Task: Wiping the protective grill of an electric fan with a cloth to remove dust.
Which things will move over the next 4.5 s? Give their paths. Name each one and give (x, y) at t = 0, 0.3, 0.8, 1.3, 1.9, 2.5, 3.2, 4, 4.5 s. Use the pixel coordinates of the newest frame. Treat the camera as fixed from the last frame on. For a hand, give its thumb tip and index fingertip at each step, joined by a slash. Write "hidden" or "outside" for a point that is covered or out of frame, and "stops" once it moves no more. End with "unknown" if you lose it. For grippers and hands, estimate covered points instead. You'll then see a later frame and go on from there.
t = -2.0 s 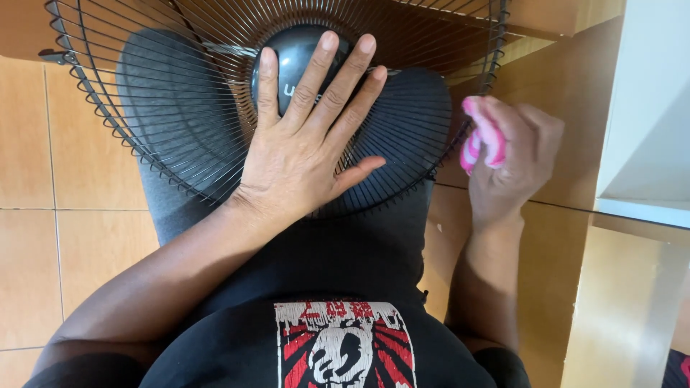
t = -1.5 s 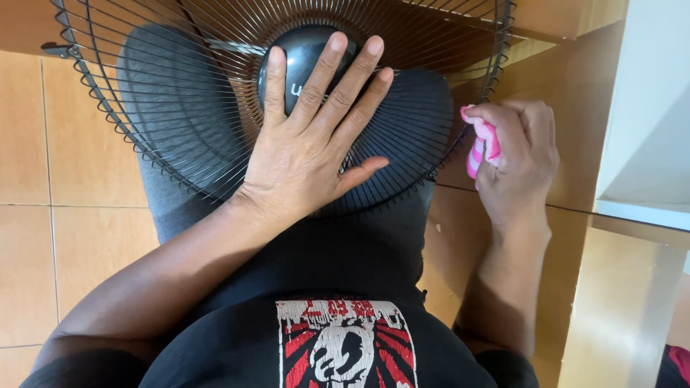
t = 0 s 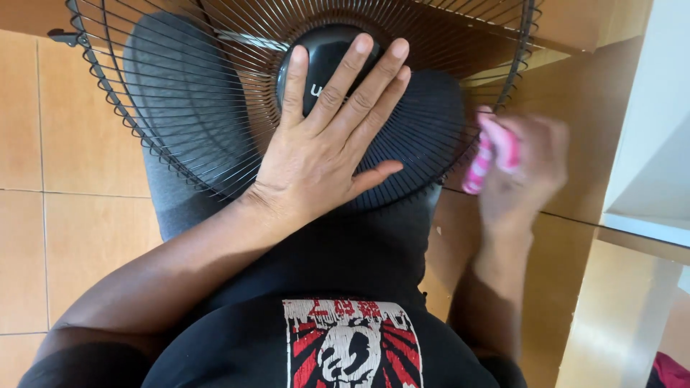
pink and white striped cloth: (492, 151) (495, 161) (488, 162) (486, 155) (483, 152) (435, 135) (444, 138) (479, 160) (476, 160)
right hand: (481, 126)/(481, 118) (487, 133)/(504, 128) (481, 140)/(485, 133) (477, 132)/(486, 124) (465, 152)/(484, 120) (394, 101)/(394, 94) (412, 107)/(420, 107) (474, 143)/(488, 126) (468, 138)/(470, 128)

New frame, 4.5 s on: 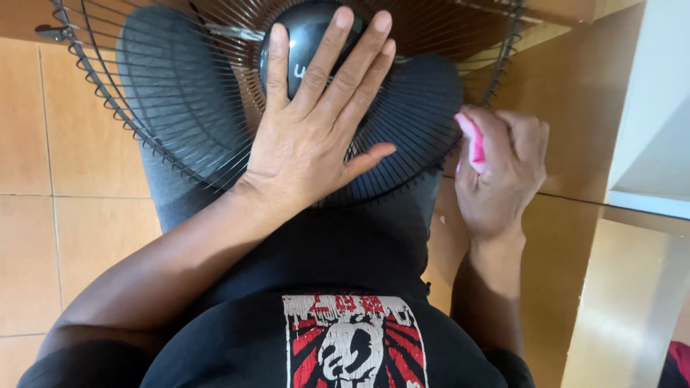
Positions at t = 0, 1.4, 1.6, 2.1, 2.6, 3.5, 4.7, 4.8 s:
pink and white striped cloth: (472, 141) (463, 141) (474, 143) (468, 143) (416, 124) (467, 153) (474, 146) (472, 143)
right hand: (464, 119)/(466, 108) (451, 115)/(469, 109) (463, 115)/(484, 113) (449, 132)/(471, 115) (391, 97)/(389, 91) (460, 144)/(477, 122) (463, 127)/(477, 124) (462, 124)/(477, 121)

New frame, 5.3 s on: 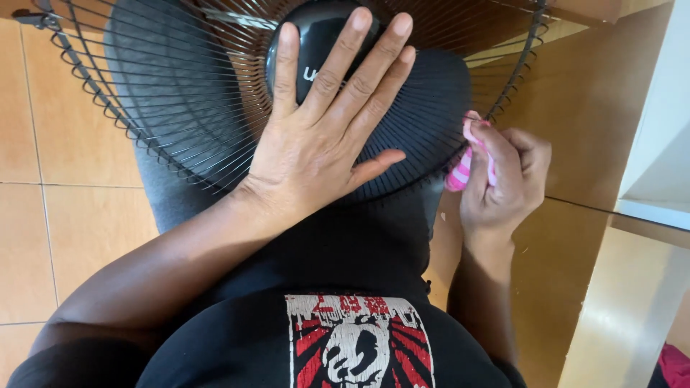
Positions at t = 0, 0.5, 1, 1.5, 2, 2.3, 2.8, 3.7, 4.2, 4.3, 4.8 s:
pink and white striped cloth: (472, 154) (447, 139) (488, 163) (475, 164) (482, 156) (473, 156) (460, 146) (478, 168) (466, 165) (465, 163) (471, 165)
right hand: (476, 133)/(479, 126) (438, 118)/(435, 105) (515, 150)/(524, 127) (475, 145)/(477, 132) (470, 133)/(489, 132) (457, 143)/(471, 134) (446, 139)/(459, 122) (467, 157)/(492, 140) (462, 165)/(469, 138) (462, 157)/(466, 134) (460, 147)/(468, 137)

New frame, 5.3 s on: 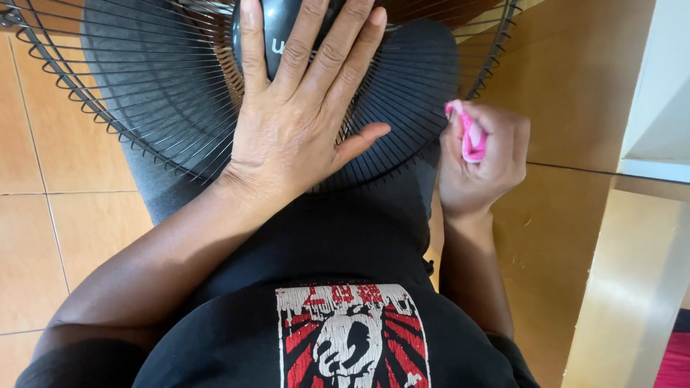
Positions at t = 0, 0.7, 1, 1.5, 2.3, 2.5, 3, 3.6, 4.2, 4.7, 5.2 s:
black wire fan grill: (287, 29) (285, 31) (285, 30) (288, 34) (289, 51) (284, 62) (309, 29) (325, 50) (324, 45) stops
pink and white striped cloth: (468, 133) (455, 142) (453, 134) (396, 104) (442, 151) (462, 172) (466, 171) (502, 121) (492, 104) (482, 111) (487, 114)
left hand: (392, 120)/(379, 12) (390, 119)/(379, 16) (386, 120)/(375, 12) (381, 132)/(374, 14) (373, 134)/(346, 29) (366, 123)/(341, 37) outside (317, 131)/outside (394, 115)/outside (396, 113)/outside (397, 117)/outside
right hand: (454, 111)/(467, 105) (457, 109)/(450, 106) (445, 118)/(446, 102) (364, 72)/(362, 69) (429, 141)/(434, 128) (491, 146)/(490, 130) (495, 128)/(481, 101) (509, 95)/(519, 73) (493, 80)/(494, 80) (482, 94)/(486, 81) (485, 89)/(488, 83)

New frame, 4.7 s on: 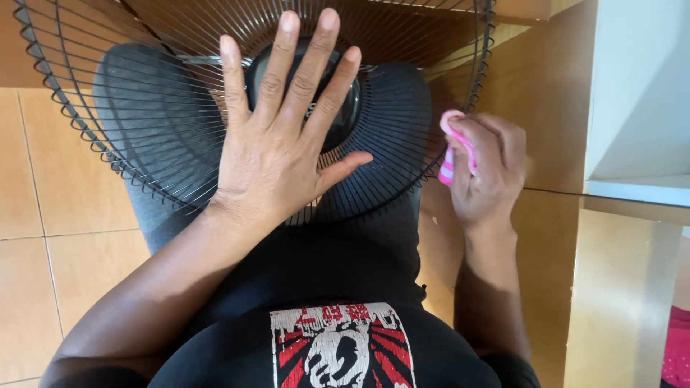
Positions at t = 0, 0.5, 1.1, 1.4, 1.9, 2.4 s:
pink and white striped cloth: (455, 145) (460, 149) (446, 143) (422, 130) (462, 139) (430, 171)
right hand: (454, 130)/(455, 119) (456, 126)/(457, 121) (440, 135)/(448, 114) (415, 116)/(408, 104) (459, 118)/(458, 112) (421, 186)/(431, 175)

